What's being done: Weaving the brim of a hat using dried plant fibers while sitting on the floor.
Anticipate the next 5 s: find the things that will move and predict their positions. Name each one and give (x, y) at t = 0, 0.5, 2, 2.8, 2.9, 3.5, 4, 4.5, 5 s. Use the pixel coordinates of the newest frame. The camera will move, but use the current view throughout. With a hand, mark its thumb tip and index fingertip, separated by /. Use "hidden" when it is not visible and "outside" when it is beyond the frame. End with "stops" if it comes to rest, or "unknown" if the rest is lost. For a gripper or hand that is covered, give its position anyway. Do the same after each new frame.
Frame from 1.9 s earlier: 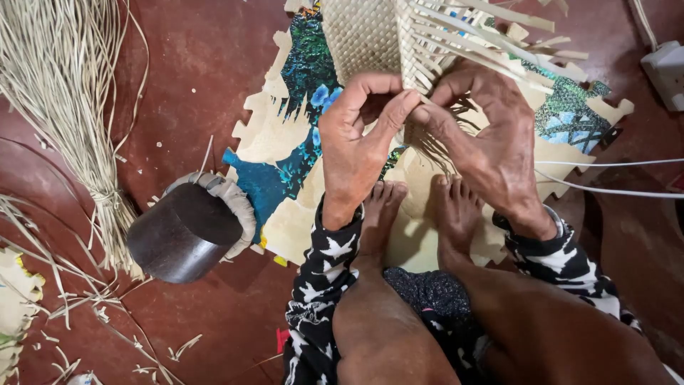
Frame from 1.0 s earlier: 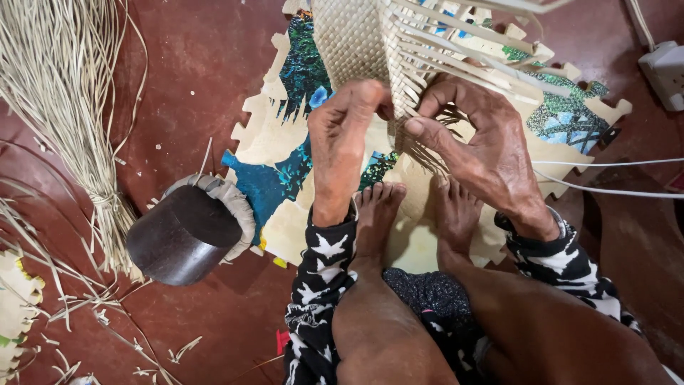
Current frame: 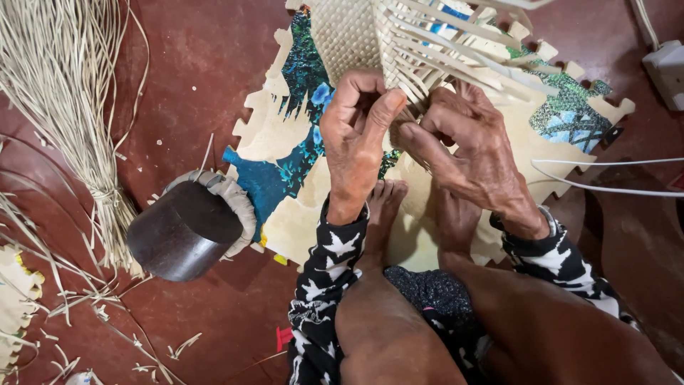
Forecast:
partly woven straw hat: (389, 47) (404, 52) (397, 48) (389, 53) (388, 52) (388, 57) (393, 54) stops
left hand: (398, 95)/(393, 94) (406, 91)/(398, 107) (409, 98)/(395, 115) (397, 96)/(388, 104) (394, 95)/(388, 104) (366, 84)/(362, 121) (384, 97)/(385, 117) (397, 97)/(395, 107) (402, 101)/(397, 110)
right hand: (405, 127)/(429, 149) (424, 123)/(444, 97) (415, 119)/(429, 111) (413, 135)/(421, 153) (409, 137)/(424, 157) (415, 121)/(426, 112) (414, 128)/(457, 73) (416, 119)/(429, 88) (410, 131)/(426, 94)

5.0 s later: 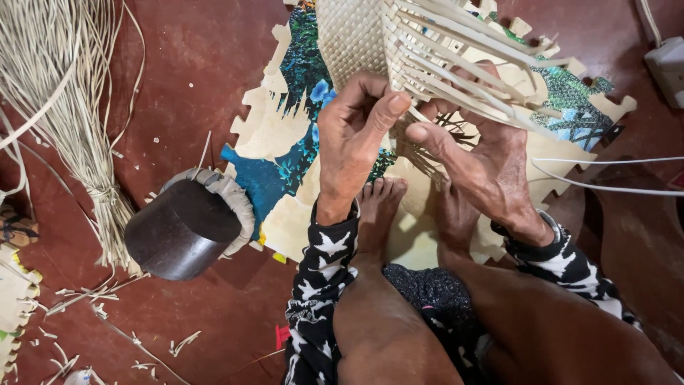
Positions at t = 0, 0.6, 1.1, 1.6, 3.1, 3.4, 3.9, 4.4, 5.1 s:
partly woven straw hat: (393, 49) (403, 60) (398, 56) (393, 55) (366, 113) (387, 103) (448, 37) (451, 55) (372, 68)
left hand: (402, 98)/(397, 107) (398, 96)/(402, 112) (414, 113)/(402, 108) (391, 99)/(405, 104) (350, 154)/(362, 139) (371, 152)/(386, 140) (445, 62)/(433, 86) (465, 70)/(427, 95) (378, 135)/(383, 140)
right hand: (410, 129)/(427, 91) (407, 149)/(414, 115) (428, 115)/(432, 110) (427, 110)/(429, 113) (428, 202)/(426, 177) (419, 187)/(429, 142) (481, 96)/(476, 90) (441, 117)/(450, 76) (395, 139)/(407, 102)

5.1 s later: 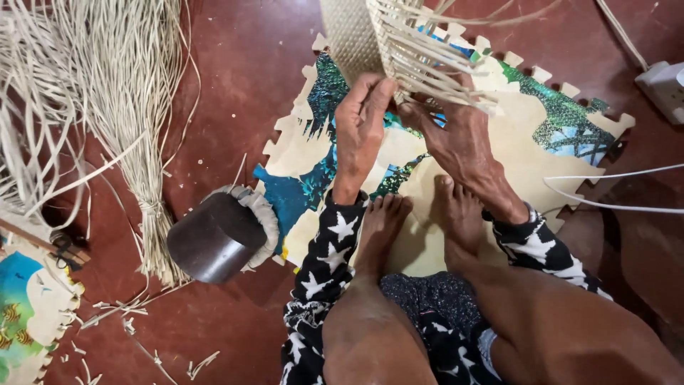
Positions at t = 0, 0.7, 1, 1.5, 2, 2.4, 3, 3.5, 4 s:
partly woven straw hat: (385, 45) (380, 60) (404, 56) (408, 64) (404, 62) (408, 62) (403, 63) (399, 62) (395, 63)
left hand: (390, 86)/(395, 99) (397, 107)/(394, 97) (410, 101)/(413, 96) (419, 98)/(420, 97) (411, 93)/(409, 91) (408, 91)/(410, 92) (405, 93)/(407, 96) (414, 96)/(407, 97) (407, 95)/(400, 101)
right hand: (405, 105)/(414, 78) (407, 110)/(411, 123) (419, 111)/(430, 105) (431, 103)/(435, 102) (425, 117)/(435, 131) (423, 114)/(430, 104) (423, 99)/(430, 100) (414, 104)/(426, 117) (413, 109)/(423, 120)

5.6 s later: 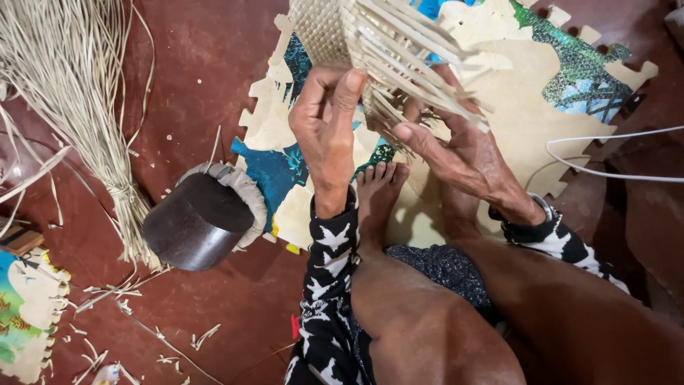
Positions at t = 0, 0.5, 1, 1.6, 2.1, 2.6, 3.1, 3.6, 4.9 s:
partly woven straw hat: (361, 43) (364, 43) (360, 43) (374, 46) (373, 51) (374, 47) (372, 45) (360, 45) (374, 53)
left hand: (360, 79)/(360, 90) (383, 86)/(373, 89) (372, 83)/(366, 82) (382, 81)/(375, 88) (368, 83)/(377, 93) (395, 93)/(392, 98) (393, 92)/(385, 103) (376, 89)/(371, 93) (369, 86)/(372, 102)
right hand: (399, 132)/(405, 113) (403, 117)/(416, 128) (400, 134)/(403, 142) (365, 92)/(361, 52) (394, 105)/(409, 77) (405, 100)/(415, 94) (399, 108)/(413, 112) (391, 115)/(406, 127) (398, 108)/(409, 105)

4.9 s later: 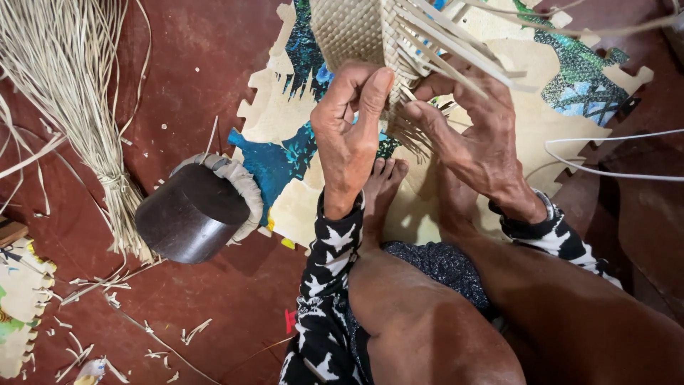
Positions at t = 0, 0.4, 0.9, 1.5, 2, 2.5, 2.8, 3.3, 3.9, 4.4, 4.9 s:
partly woven straw hat: (389, 47) (379, 42) (371, 40) (381, 46) (377, 50) (383, 57) (387, 57) (388, 54) stops
left hand: (385, 80)/(386, 97) (403, 87)/(386, 98) (393, 84)/(379, 90) (373, 77)/(376, 102) (359, 78)/(365, 91) (374, 80)/(377, 96) (382, 78)/(382, 97) (382, 79)/(382, 97) (409, 91)/(400, 90) (398, 91)/(393, 98) (397, 92)/(394, 92)
right hand: (408, 105)/(419, 102) (401, 110)/(420, 114) (390, 121)/(406, 137) (416, 107)/(412, 90) (418, 116)/(442, 95) (536, 222)/(487, 149) (426, 210)/(420, 205) (411, 112)/(428, 99) (411, 104)/(423, 103) (407, 118)/(423, 133) (410, 130)/(433, 132)

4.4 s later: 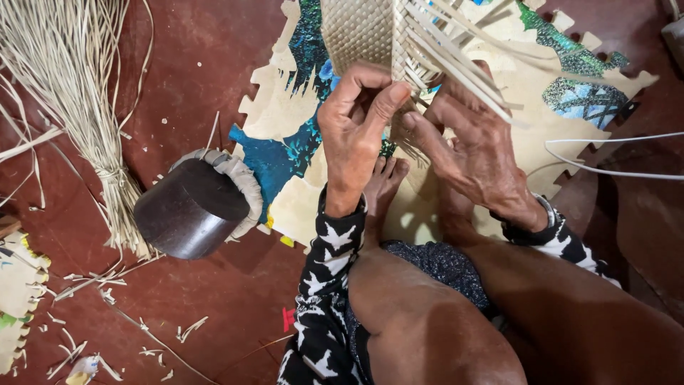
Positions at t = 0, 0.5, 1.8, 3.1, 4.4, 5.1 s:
right hand: (412, 116)/(427, 131) (414, 127)/(437, 130) (432, 97)/(434, 96) (414, 116)/(430, 126) (416, 128)/(422, 119) (468, 176)/(476, 155)

